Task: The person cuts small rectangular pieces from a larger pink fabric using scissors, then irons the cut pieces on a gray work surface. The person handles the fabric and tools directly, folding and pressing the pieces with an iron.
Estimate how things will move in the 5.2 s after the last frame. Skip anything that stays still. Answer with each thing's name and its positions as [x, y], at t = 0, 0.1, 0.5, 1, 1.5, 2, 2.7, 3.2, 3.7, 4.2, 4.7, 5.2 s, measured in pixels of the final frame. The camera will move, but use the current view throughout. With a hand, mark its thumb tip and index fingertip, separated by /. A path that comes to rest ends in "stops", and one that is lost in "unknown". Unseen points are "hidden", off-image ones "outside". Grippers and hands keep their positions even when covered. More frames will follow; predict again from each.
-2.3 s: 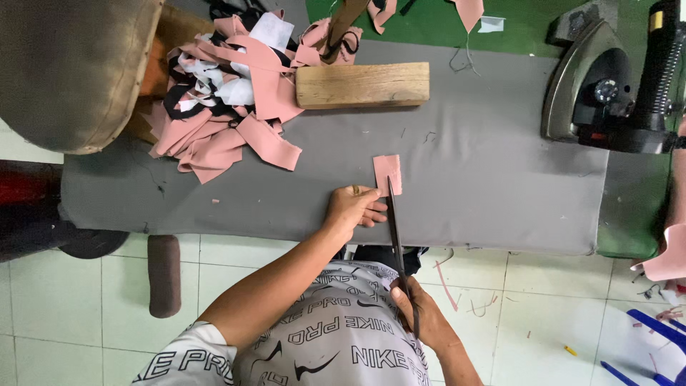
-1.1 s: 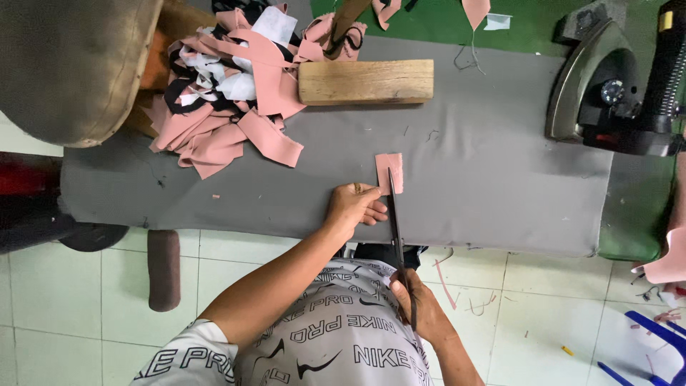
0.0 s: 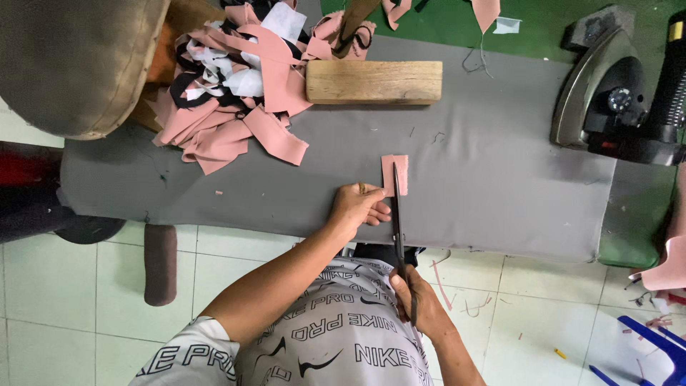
large metal tailor scissors: [399, 238] [399, 238] [398, 227] [396, 226] [395, 226] [391, 223] [481, 169] [497, 139] [514, 122] stops
small pink fabric strip: [391, 175] [390, 175] [391, 174] [389, 175] [389, 174] [389, 174] [364, 181] [367, 177] [365, 174] [413, 145] [418, 152] [423, 145]
pink fabric offcut strip: hidden hidden hidden hidden hidden hidden [402, 174] [402, 174] [398, 180] [407, 89] outside outside
left hand: [384, 191]/[387, 196] [385, 190]/[388, 196] [384, 191]/[387, 196] [385, 190]/[387, 196] [384, 190]/[387, 196] [384, 191]/[385, 197] [342, 194]/[341, 190] [364, 189]/[353, 180] [364, 182]/[359, 177] [409, 154]/[398, 137] [417, 163]/[406, 139] [411, 137]/[408, 132]
right hand: [391, 273]/[393, 286] [392, 274]/[393, 286] [389, 264]/[394, 277] [391, 263]/[396, 275] [389, 264]/[396, 277] [388, 259]/[399, 274] [456, 206]/[482, 213] [478, 201]/[505, 168] [399, 174]/[402, 166] [474, 93]/[431, 126] [442, 144]/[438, 145] [444, 148]/[438, 147]

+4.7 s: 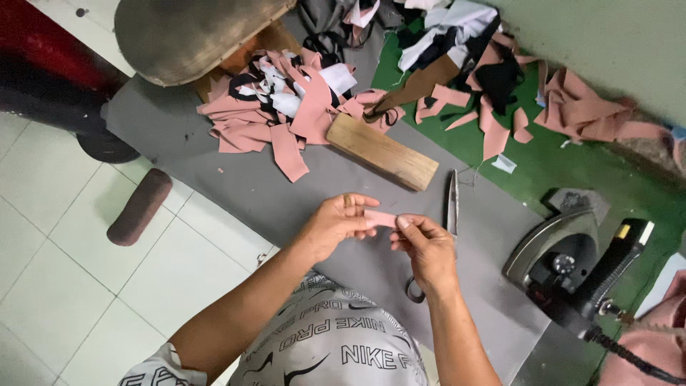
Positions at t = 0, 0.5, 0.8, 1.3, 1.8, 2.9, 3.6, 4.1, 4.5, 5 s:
large metal tailor scissors: [452, 223] [452, 223] [452, 223] [452, 223] [452, 223] [377, 291] [356, 264] [385, 277] [361, 275] [339, 260]
small pink fabric strip: [381, 219] [387, 215] [378, 210] [357, 201] [379, 228] [378, 226] [374, 224] [372, 221] stops
left hand: [373, 225]/[376, 203] [378, 203]/[380, 199] [370, 192]/[372, 195] [348, 182]/[349, 186] [370, 219]/[369, 220] [360, 234]/[372, 213] [348, 250]/[369, 212] [349, 247]/[368, 207] [344, 200]/[350, 194] [358, 206]/[359, 209]
right hand: [401, 222]/[398, 222] [398, 225]/[396, 223] [391, 221]/[385, 221] [370, 212]/[366, 215] [409, 246]/[412, 251] [371, 345]/[359, 346] [334, 305]/[337, 318] [367, 315]/[357, 315] [346, 324]/[342, 326] [329, 300]/[316, 303]

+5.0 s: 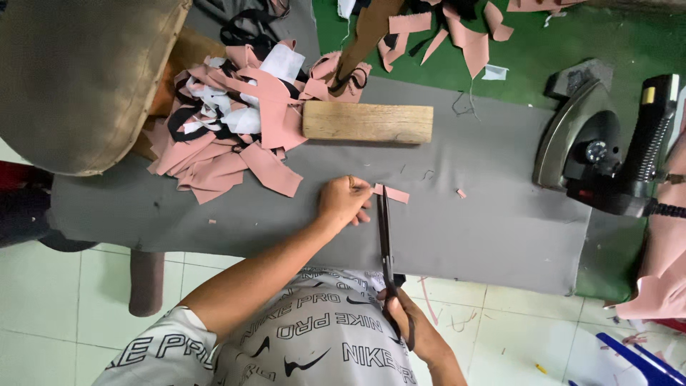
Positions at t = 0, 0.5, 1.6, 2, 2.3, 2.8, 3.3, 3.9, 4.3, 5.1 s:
large metal tailor scissors: [387, 261] [383, 262] [381, 259] [463, 240] [509, 204] stops
small pink fabric strip: [392, 193] [395, 196] [396, 197] [396, 197] [403, 198] [337, 207] [356, 215] [430, 180] [442, 175] [447, 178]
long tapered pink fabric scrap: [270, 170] [270, 170] [270, 170] [270, 170] [270, 170] [270, 170] [270, 170] [270, 170] [277, 162] [335, 197]
left hand: [370, 190]/[372, 191] [376, 198]/[378, 201] [378, 189]/[375, 198] [376, 186]/[382, 178] [391, 198]/[390, 196] [329, 213]/[329, 206] [348, 215]/[352, 209] [300, 192]/[295, 193] [280, 183]/[282, 176] [374, 222]/[377, 223]
right hand: [391, 296]/[377, 301] [383, 299]/[368, 302] [368, 297]/[372, 301] [440, 274]/[455, 276] [485, 251]/[519, 232] [374, 196]/[426, 167] [358, 224]/[358, 198] [436, 183]/[436, 183] [455, 178]/[467, 160] [379, 235]/[382, 208]

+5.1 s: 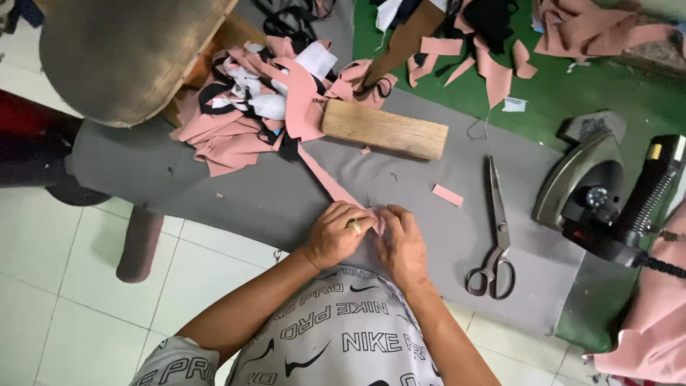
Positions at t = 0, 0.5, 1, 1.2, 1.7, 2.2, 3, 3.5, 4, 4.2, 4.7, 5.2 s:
large metal tailor scissors: [502, 228] [502, 228] [502, 228] [502, 228] [503, 231] [479, 279] [422, 306] [438, 315] [438, 305] [447, 287] [473, 277] [486, 305]
long tapered pink fabric scrap: [339, 193] [354, 210] [364, 216] [374, 218] [382, 220] [373, 215] [363, 211] [386, 222] [382, 205] [383, 205] [379, 210] [390, 217]
left hand: [371, 222]/[373, 222] [382, 216]/[387, 206] [302, 168]/[296, 182] [354, 213]/[360, 198] [370, 235]/[383, 228] [404, 258]/[418, 246] [393, 245]/[386, 244] [376, 241]/[388, 227] [357, 188]/[358, 185] [359, 208]/[364, 210] [410, 265]/[409, 258] [408, 262]/[416, 261]
right hand: [373, 237]/[381, 212] [403, 249]/[395, 238] [411, 250]/[402, 240] [435, 250]/[428, 237] [482, 281]/[514, 258] [452, 303]/[456, 312] [406, 337]/[396, 339] [420, 344]/[406, 341] [424, 345]/[417, 346] [454, 330]/[449, 335] [495, 318]/[505, 323] [521, 343]/[512, 348]

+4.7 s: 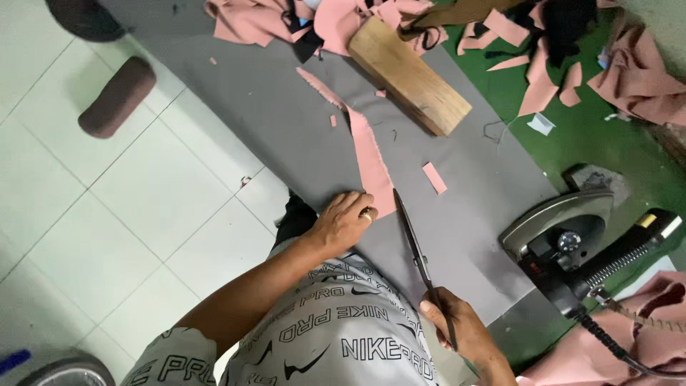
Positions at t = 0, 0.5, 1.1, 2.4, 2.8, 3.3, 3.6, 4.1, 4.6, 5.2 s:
large metal tailor scissors: [420, 262] [419, 294] [406, 265] [399, 263] [405, 279] [334, 262] [311, 245] [328, 212] [323, 217] [375, 276]
long tapered pink fabric scrap: [367, 153] [374, 163] [371, 161] [369, 160] [374, 159] [349, 152] [352, 158] [349, 156] [339, 146] [306, 58]
small pink fabric triangle: hidden hidden hidden [322, 140] [294, 109] stops
left hand: [368, 221]/[371, 214] [367, 214]/[376, 216] [365, 215]/[378, 219] [318, 143]/[323, 139] [361, 174]/[379, 152] [342, 192]/[367, 171] [330, 199]/[358, 169] [328, 202]/[354, 169] [326, 195]/[350, 166] [356, 154]/[362, 153]
right hand: [421, 303]/[427, 314] [432, 337]/[421, 340] [412, 308]/[414, 297] [408, 307]/[404, 290] [400, 324]/[396, 330] [316, 302]/[306, 302] [303, 280]/[280, 274] [297, 230]/[304, 229] [291, 237]/[291, 255] [345, 304]/[339, 301]

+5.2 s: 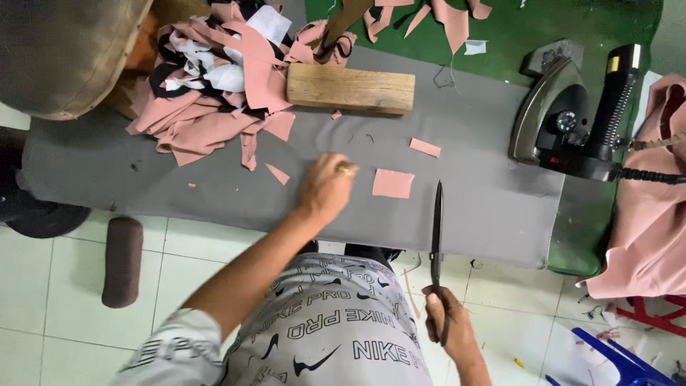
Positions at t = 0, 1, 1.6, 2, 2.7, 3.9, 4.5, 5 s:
large metal tailor scissors: [435, 256] [397, 258] [387, 235] [389, 236] [390, 236] [385, 223] [380, 259] [372, 241]
pink fabric rectangle: [392, 183] [364, 173] stops
left hand: [351, 174]/[355, 170] [365, 184]/[356, 180] [365, 187]/[355, 182] [366, 187]/[355, 181] [366, 186]/[355, 183] [364, 188]/[354, 183] [357, 189]/[356, 194] [354, 190]/[356, 194]
right hand: [429, 295]/[421, 296] [410, 292]/[392, 298] [381, 270]/[384, 277] [384, 271]/[388, 281] [387, 271]/[391, 283] [380, 259]/[388, 269] [387, 296]/[377, 302] [369, 276]/[370, 282]

